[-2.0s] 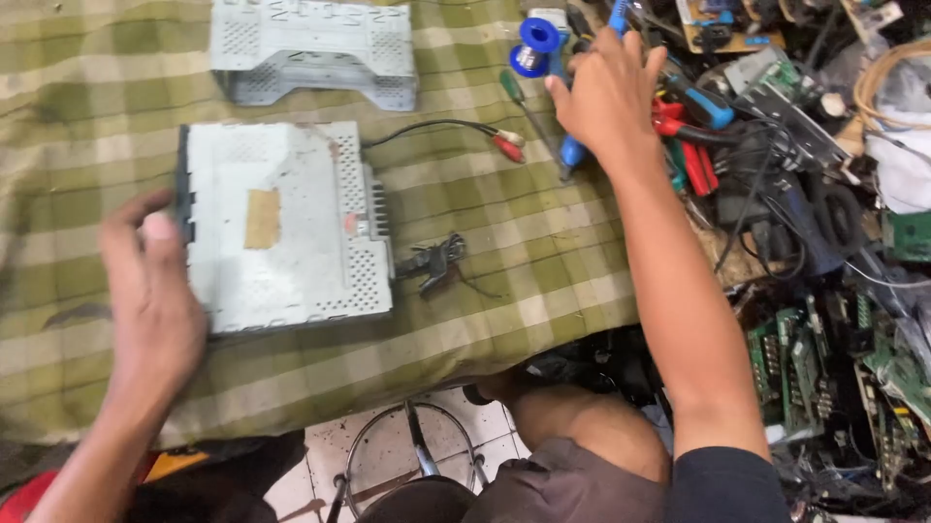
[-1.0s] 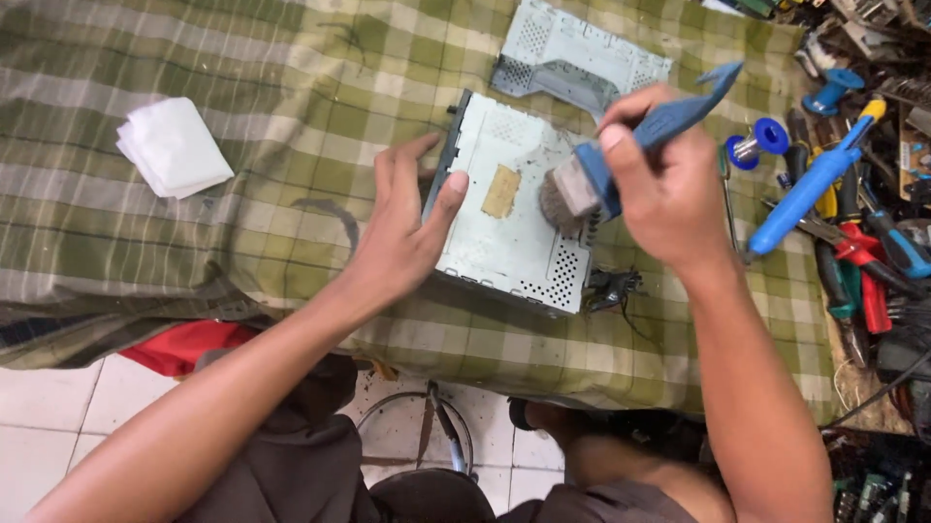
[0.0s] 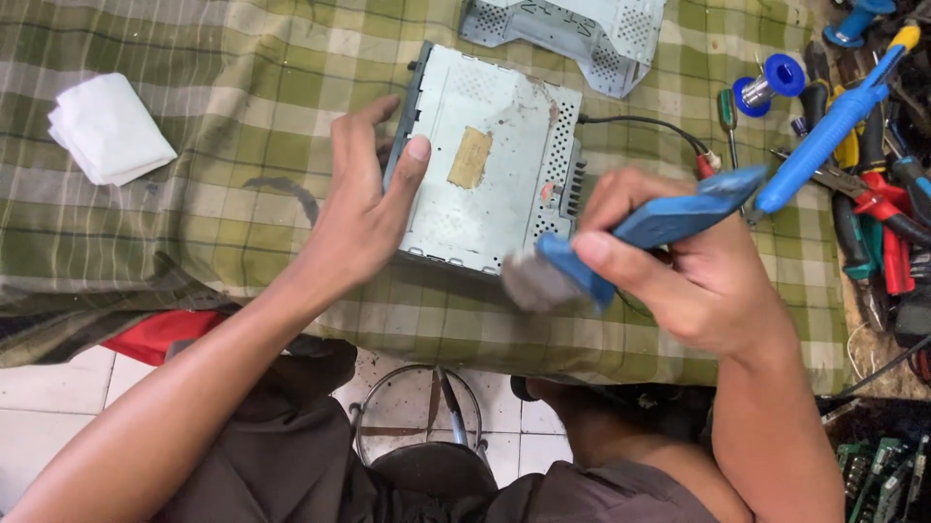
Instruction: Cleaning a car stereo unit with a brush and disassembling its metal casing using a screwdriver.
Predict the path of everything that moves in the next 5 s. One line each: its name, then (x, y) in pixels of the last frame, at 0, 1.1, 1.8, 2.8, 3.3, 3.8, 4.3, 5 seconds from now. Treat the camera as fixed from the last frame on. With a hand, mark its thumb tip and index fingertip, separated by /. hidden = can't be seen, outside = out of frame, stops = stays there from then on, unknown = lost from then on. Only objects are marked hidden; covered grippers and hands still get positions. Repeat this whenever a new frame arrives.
blue-handled paintbrush: (626, 240) (572, 129) (537, 184) (643, 199) (647, 184) (666, 182) (677, 239) (621, 244)
left hand: (413, 141)/(393, 99) (396, 151)/(387, 106) (354, 139)/(378, 97) (343, 130)/(382, 104) (345, 127)/(380, 97) (360, 129)/(384, 100) (379, 126)/(389, 97) (372, 126)/(386, 100)
right hand: (580, 247)/(589, 264) (567, 114)/(576, 129) (522, 178)/(530, 186) (622, 177)/(626, 199) (619, 162)/(631, 172) (629, 158)/(646, 181) (629, 229)/(654, 252) (591, 227)/(604, 251)

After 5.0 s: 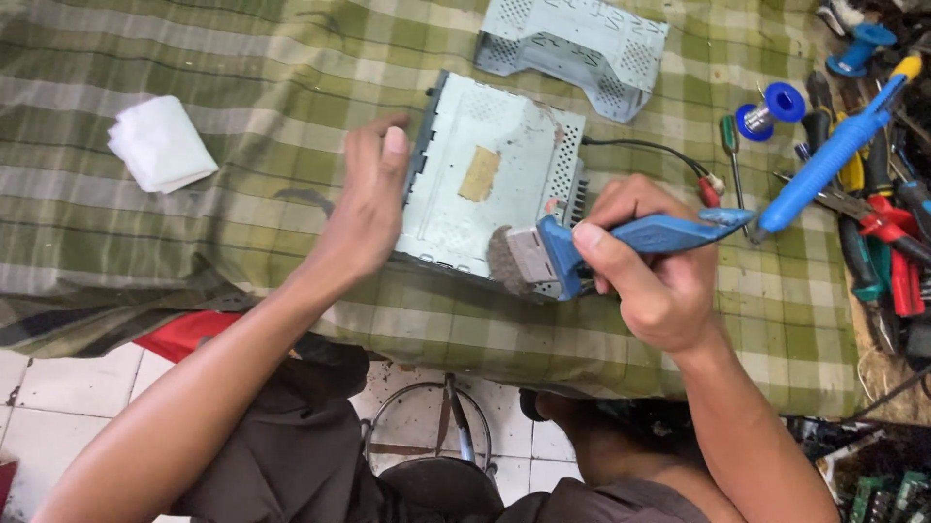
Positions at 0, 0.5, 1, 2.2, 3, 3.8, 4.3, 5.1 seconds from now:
blue-handled paintbrush: (608, 244) (530, 243) (510, 188) (637, 208) (656, 193) (649, 131) (811, 147) (784, 155)
left hand: (390, 138)/(404, 120) (381, 136)/(400, 122) (370, 146)/(395, 124) (379, 132)/(393, 118) (384, 133)/(391, 117) (423, 162)/(409, 126) (424, 167)/(407, 133) (458, 211)/(429, 156)
right hand: (581, 228)/(594, 251) (510, 247)/(514, 241) (489, 197)/(498, 180) (614, 196)/(631, 204) (633, 179)/(646, 195) (628, 125)/(645, 132) (790, 157)/(792, 140) (752, 186)/(772, 191)

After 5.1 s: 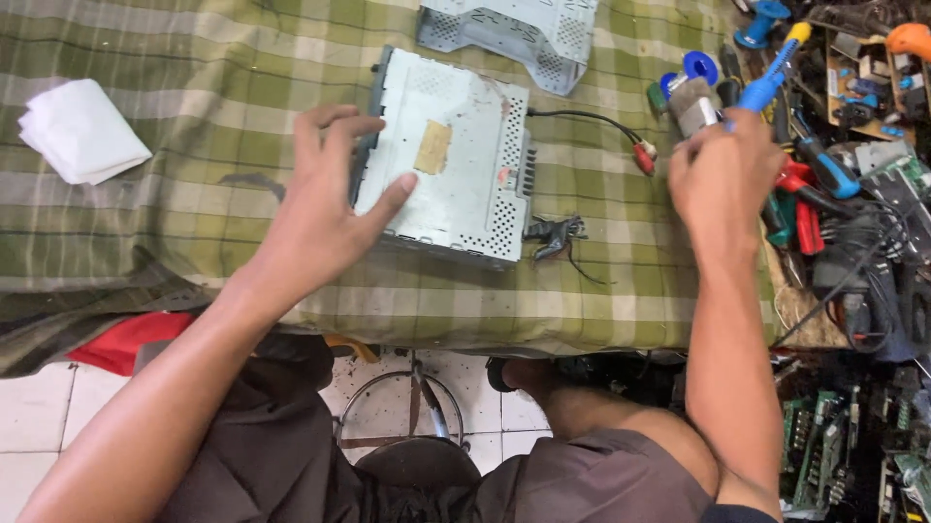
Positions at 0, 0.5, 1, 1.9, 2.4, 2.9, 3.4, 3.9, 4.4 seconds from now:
silver car stereo unit: (444, 155) (444, 155) (444, 155) (510, 113) (498, 92) stops
blue-handled paintbrush: (703, 119) (685, 139) (668, 160) stops
green-handled screwdriver: (660, 105) (643, 118) (522, 241) (659, 151) (491, 141) (505, 148) (506, 160) (511, 166) (532, 174)
left hand: (415, 177)/(381, 127) (349, 265)/(372, 124) (345, 255)/(330, 160) (440, 169)/(450, 88) (440, 133)/(417, 77) (451, 138)/(422, 77) (400, 123)/(432, 93) (403, 127)/(434, 99) (411, 114)/(429, 100)
right hand: (678, 148)/(695, 151) (698, 63)/(693, 83) (495, 303)/(533, 246) (618, 149)/(655, 149) (531, 150)/(509, 131) (554, 153)/(529, 143) (545, 173)/(528, 157) (541, 180)/(525, 164) (546, 176)/(530, 165)

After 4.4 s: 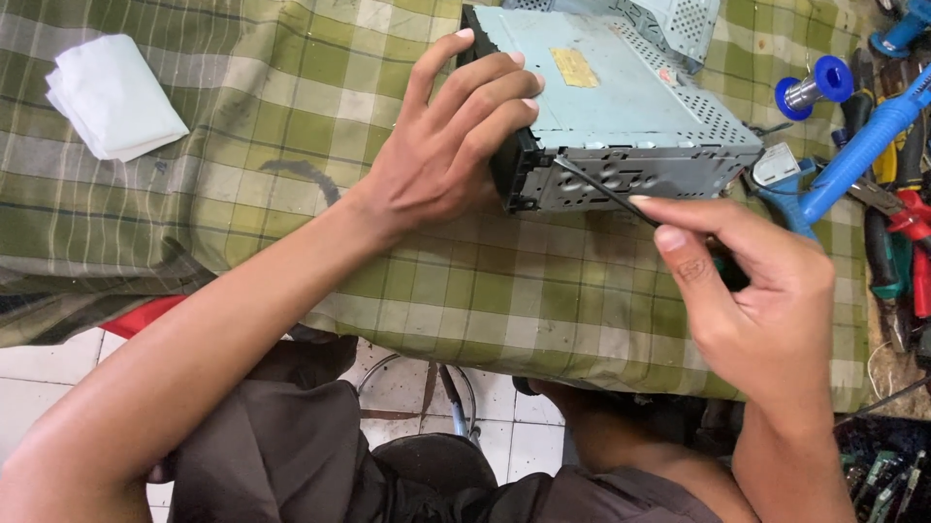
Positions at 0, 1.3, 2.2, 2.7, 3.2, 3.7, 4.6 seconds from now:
silver car stereo unit: (605, 110) (603, 117) (592, 121) (596, 120) (592, 123) (594, 126) (604, 145)
green-handled screwdriver: (647, 219) (625, 255) (629, 217) (645, 231) (622, 247) (619, 253) (621, 288)
left hand: (503, 125)/(529, 111) (504, 142)/(534, 126) (519, 151)/(528, 143) (522, 168)/(531, 139) (518, 163)/(531, 147) (522, 160)/(531, 154) (533, 219)/(541, 189)
right hand: (665, 224)/(644, 205) (641, 261)/(617, 247) (682, 226)/(654, 216) (663, 236)/(646, 222) (661, 248)/(632, 238) (649, 262)/(623, 246) (593, 257)/(628, 199)

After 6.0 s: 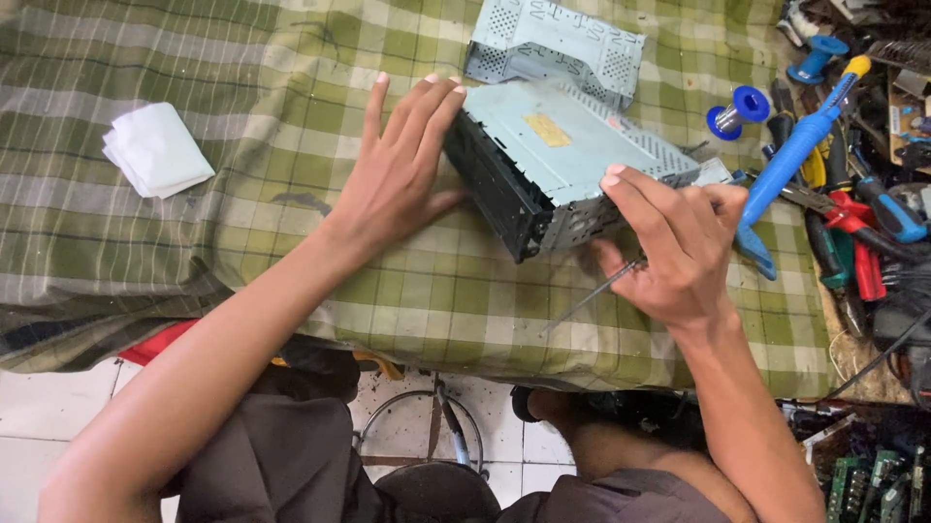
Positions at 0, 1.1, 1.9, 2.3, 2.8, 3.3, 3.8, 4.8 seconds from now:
silver car stereo unit: (567, 163) (580, 221) (529, 224) (573, 195) (542, 179) (552, 163) (565, 155) (558, 150)
green-handled screwdriver: (604, 286) (650, 249) (687, 310) (689, 291) (639, 322) (610, 333) (839, 231) (696, 193)
left hand: (471, 201)/(458, 91) (528, 378)/(489, 291) (573, 228)/(661, 179) (513, 201)/(621, 145) (512, 191)/(601, 152) (556, 246)/(607, 125) (612, 276)/(623, 121) (609, 296)/(617, 117)
right hand: (596, 236)/(605, 184) (582, 207)/(586, 166) (648, 255)/(642, 186) (617, 251)/(664, 182) (570, 290)/(645, 222) (547, 299)/(642, 225) (853, 240)/(785, 236) (702, 191)/(729, 176)

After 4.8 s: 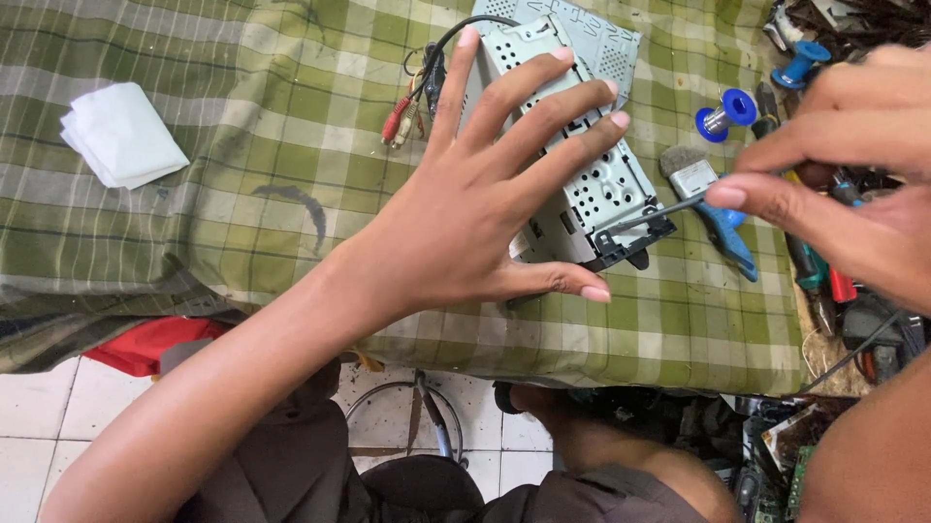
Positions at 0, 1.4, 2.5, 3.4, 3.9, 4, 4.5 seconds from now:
silver car stereo unit: (567, 153) (542, 159) (627, 225) (582, 217) (591, 220) (591, 217) (581, 216)
green-handled screwdriver: (698, 199) (684, 85) (738, 228) (619, 240) (626, 271) (622, 268) (603, 247)
left hand: (615, 305)/(629, 121) (544, 274)/(584, 62) (556, 349)/(570, 204) (495, 292)/(522, 174) (501, 296)/(523, 176) (503, 294)/(523, 175) (495, 266)/(513, 170)
right hand: (706, 199)/(731, 183) (668, 109)/(669, 80) (701, 198)/(726, 192) (650, 239)/(655, 227) (656, 285)/(635, 254) (661, 268)/(635, 255) (627, 253)/(632, 242)

